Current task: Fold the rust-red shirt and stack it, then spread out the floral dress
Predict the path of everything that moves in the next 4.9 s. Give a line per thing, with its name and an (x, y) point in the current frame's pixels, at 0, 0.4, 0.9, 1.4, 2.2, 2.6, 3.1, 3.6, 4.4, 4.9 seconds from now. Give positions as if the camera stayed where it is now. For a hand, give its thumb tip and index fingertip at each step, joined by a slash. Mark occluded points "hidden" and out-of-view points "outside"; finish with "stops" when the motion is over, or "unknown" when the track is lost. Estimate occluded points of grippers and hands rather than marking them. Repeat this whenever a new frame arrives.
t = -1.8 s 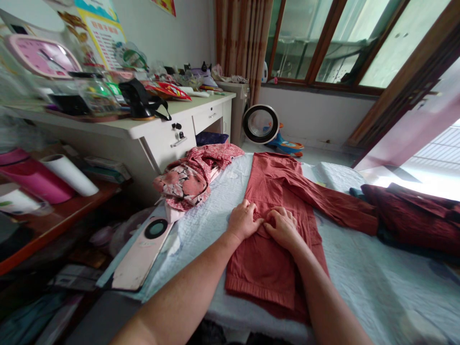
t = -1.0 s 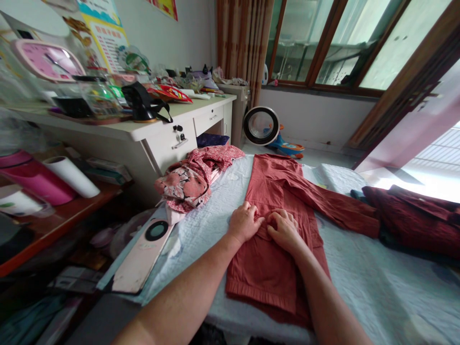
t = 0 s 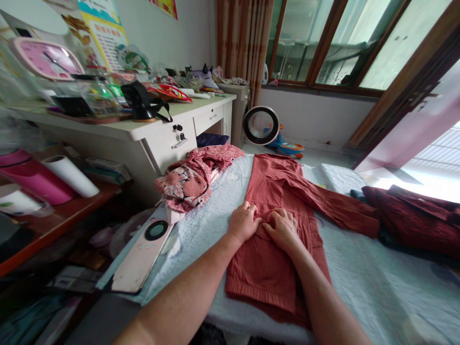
left hand: (260, 219)/(257, 215) (258, 218)/(256, 214) (254, 215)/(252, 214) (249, 210)/(248, 211) (248, 209)/(245, 209) (253, 215)/(255, 216) (250, 217)/(253, 215) (244, 221)/(253, 214) (241, 213)/(250, 213) (240, 214)/(250, 213)
right hand: (266, 223)/(268, 223) (269, 226)/(268, 223) (265, 225)/(268, 223) (277, 229)/(272, 217) (273, 226)/(271, 216) (265, 224)/(256, 222) (264, 224)/(261, 223) (258, 234)/(262, 223) (261, 237)/(247, 233) (252, 228)/(246, 218)

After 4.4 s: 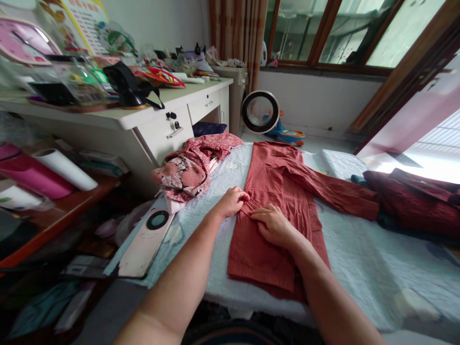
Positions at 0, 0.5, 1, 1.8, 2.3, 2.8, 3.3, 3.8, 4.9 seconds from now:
left hand: (241, 202)/(250, 201) (240, 202)/(250, 201) (240, 202)/(249, 201) (244, 203)/(250, 203) (244, 202)/(250, 203) (246, 201)/(250, 203) (248, 206)/(253, 206) (260, 204)/(264, 199) (254, 197)/(261, 195)
right hand: (260, 223)/(247, 220) (252, 215)/(246, 206) (252, 219)/(245, 215) (254, 217)/(246, 211) (260, 219)/(249, 219) (266, 219)/(256, 223) (269, 224)/(259, 229) (266, 207)/(263, 196) (267, 212)/(259, 201)

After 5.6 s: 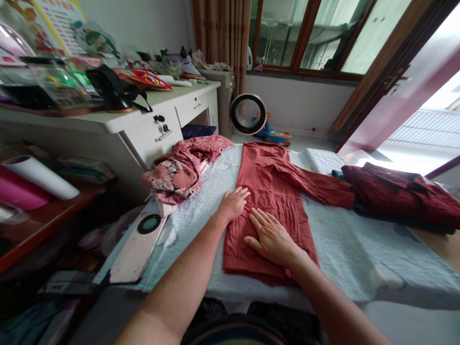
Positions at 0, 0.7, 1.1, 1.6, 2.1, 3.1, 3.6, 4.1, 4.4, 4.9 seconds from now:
left hand: (245, 201)/(251, 194) (241, 200)/(247, 200) (243, 206)/(247, 202) (243, 208)/(248, 206) (245, 210)/(249, 203) (238, 201)/(246, 201) (237, 202)/(244, 200) stops
right hand: (244, 239)/(248, 214) (253, 219)/(245, 211) (245, 232)/(246, 212) (256, 234)/(258, 217) (254, 220)/(248, 207) (254, 222)/(244, 209) (259, 223)/(248, 219) (233, 240)/(228, 219) (240, 241)/(227, 236) (235, 234)/(227, 218)

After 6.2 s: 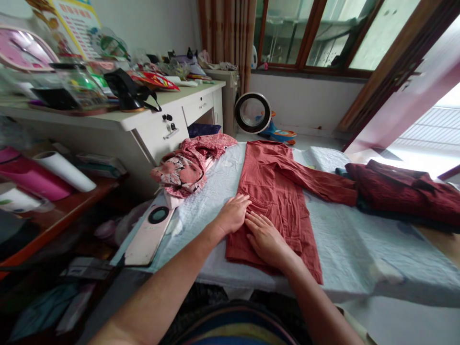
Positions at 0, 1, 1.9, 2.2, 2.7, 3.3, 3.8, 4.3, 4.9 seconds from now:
left hand: (245, 208)/(252, 203) (254, 218)/(255, 202) (255, 200)/(254, 189) (257, 204)/(253, 190) (259, 196)/(257, 190) (278, 175)/(276, 162) (275, 175)/(275, 169) (275, 175)/(275, 170) (278, 171)/(276, 171)
right hand: (250, 235)/(241, 218) (270, 221)/(262, 214) (268, 215)/(263, 202) (267, 203)/(265, 204) (300, 183)/(297, 182) (312, 182)/(309, 179) (317, 184)/(316, 180) (329, 186)/(331, 181) (323, 184)/(327, 183)

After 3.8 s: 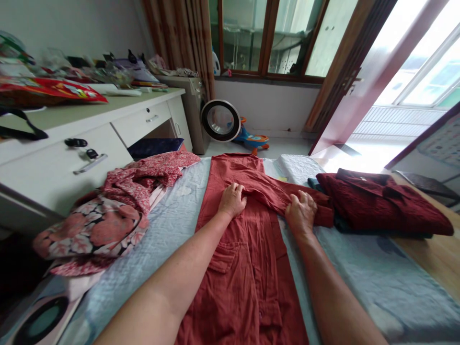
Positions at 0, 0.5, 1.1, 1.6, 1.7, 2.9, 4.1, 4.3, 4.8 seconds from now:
rust-red shirt: (241, 240) (241, 240) (241, 240) (241, 239) (241, 239) (240, 244) (237, 245) stops
left hand: (245, 198)/(244, 190) (245, 198)/(244, 191) (247, 193)/(245, 192) (245, 191)/(245, 192) (244, 192)/(245, 192) (228, 224)/(227, 207) (215, 270)/(217, 243) (212, 275)/(215, 249) (205, 292)/(207, 257)
right hand: (291, 204)/(290, 197) (304, 204)/(305, 196) (297, 204)/(301, 200) (295, 202)/(298, 207) (293, 199)/(297, 205) (239, 268)/(236, 235) (254, 294)/(239, 278) (253, 296)/(238, 295) (245, 311)/(232, 313)

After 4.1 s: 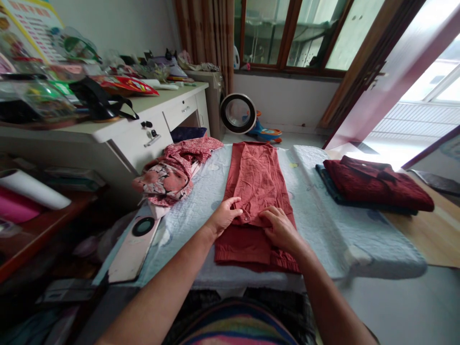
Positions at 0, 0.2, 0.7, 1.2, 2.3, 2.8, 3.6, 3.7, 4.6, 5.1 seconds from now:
left hand: (243, 211)/(242, 199) (242, 213)/(242, 201) (237, 221)/(237, 205) (232, 223)/(237, 208) (250, 194)/(253, 189) (246, 166)/(250, 161) (245, 165)/(245, 160) (245, 165)/(246, 160) (248, 166)/(245, 160) (250, 167)/(247, 160)
right hand: (268, 229)/(258, 219) (268, 228)/(258, 226) (263, 234)/(255, 234) (268, 225)/(258, 222) (266, 176)/(264, 177) (267, 177)/(262, 175) (263, 185)/(262, 177) (265, 181)/(262, 177) (273, 181)/(269, 179) (270, 181)/(265, 179)

